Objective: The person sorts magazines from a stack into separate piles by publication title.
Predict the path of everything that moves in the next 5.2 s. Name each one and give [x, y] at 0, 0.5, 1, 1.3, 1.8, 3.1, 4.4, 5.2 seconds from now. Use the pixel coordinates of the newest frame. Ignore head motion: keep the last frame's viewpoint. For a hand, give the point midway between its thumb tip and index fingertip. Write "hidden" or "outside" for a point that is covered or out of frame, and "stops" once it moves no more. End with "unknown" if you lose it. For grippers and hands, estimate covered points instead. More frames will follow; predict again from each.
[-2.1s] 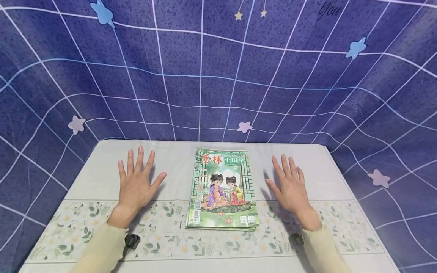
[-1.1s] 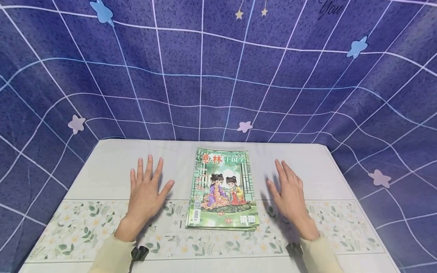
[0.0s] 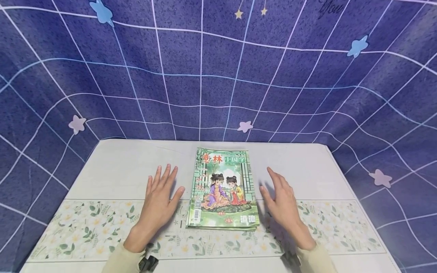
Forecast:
left hand: [176, 177] [179, 181] [184, 187] [186, 188] [187, 190] [190, 194] [192, 196] [194, 196]
right hand: [261, 177] [258, 179] [254, 186] [252, 187] [251, 189] [247, 195] stops

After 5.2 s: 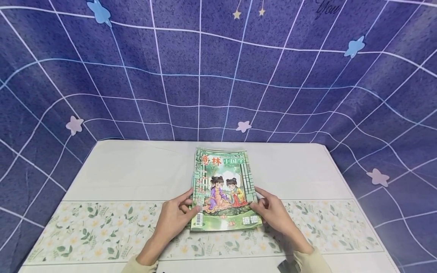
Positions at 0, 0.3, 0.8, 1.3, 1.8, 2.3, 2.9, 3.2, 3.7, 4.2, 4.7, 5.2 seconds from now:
green magazine with two cartoon girls: [224, 189] [224, 189] [224, 189] [224, 189] [226, 187] [229, 186] [236, 185] [242, 184] [250, 183] [256, 184] [262, 183] [269, 183]
left hand: [193, 197] [193, 197] [193, 198] [192, 198] [192, 196] [196, 196] [204, 195] [209, 194] [218, 194] [224, 194] [231, 193] [239, 194]
right hand: [247, 196] [247, 195] [248, 195] [248, 194] [250, 194] [254, 193] [261, 192] [267, 191] [274, 191] [280, 192] [285, 191] [291, 191]

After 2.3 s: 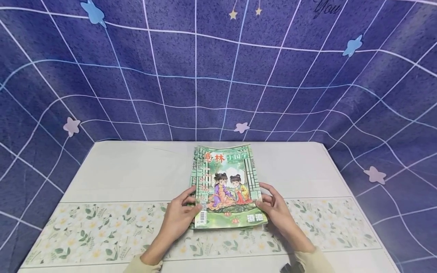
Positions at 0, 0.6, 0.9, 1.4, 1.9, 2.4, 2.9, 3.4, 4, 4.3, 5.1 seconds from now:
green magazine with two cartoon girls: [227, 186] [235, 184] [240, 183] [248, 183] [255, 183] [261, 182] [268, 183] [273, 183] [276, 184] [278, 184] [285, 183]
left hand: [195, 196] [202, 195] [207, 194] [216, 194] [222, 194] [229, 193] [237, 194] [241, 194] [245, 194] [247, 195] [253, 195]
right hand: [252, 193] [259, 192] [265, 190] [272, 190] [278, 191] [283, 189] [290, 190] [294, 191] [299, 192] [301, 192] [308, 192]

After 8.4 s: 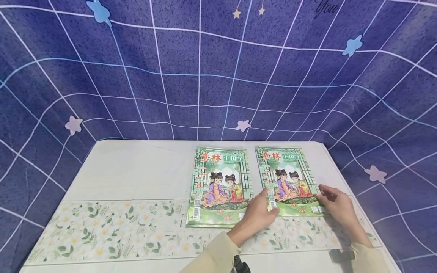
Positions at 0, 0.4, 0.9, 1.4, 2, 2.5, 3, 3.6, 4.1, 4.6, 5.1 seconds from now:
left hand: [267, 197] [266, 196] [262, 190] [246, 182] [228, 182] [211, 184] [197, 185] [188, 188] [185, 191] stops
right hand: [314, 192] [313, 191] [314, 188] [314, 184] [303, 183] [294, 186] [285, 188] [274, 190] [265, 193] [258, 196] [254, 197]

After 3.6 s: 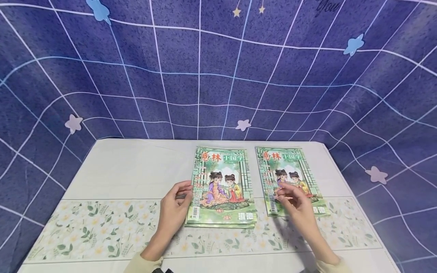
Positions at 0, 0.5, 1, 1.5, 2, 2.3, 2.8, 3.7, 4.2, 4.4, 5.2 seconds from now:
left hand: [187, 187] [184, 190] [186, 192] [186, 192] [186, 193] [187, 193] stops
right hand: [274, 191] [264, 193] [257, 196] [254, 197] [250, 199] [248, 201] [247, 200] [248, 198] [248, 197] stops

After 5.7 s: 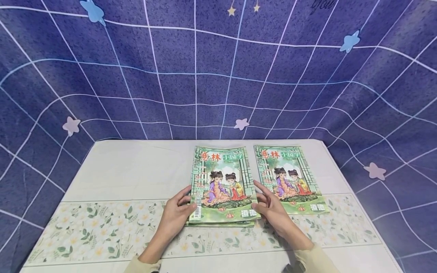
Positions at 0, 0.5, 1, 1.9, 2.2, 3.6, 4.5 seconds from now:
green magazine with two cartoon girls: [223, 183] [223, 182] [221, 180] [207, 178] [200, 177] [173, 178] [158, 181]
left hand: [189, 196] [189, 194] [186, 193] [169, 191] [162, 190] [134, 192] [118, 195]
right hand: [248, 192] [249, 191] [247, 190] [233, 189] [226, 189] [198, 191] [183, 191]

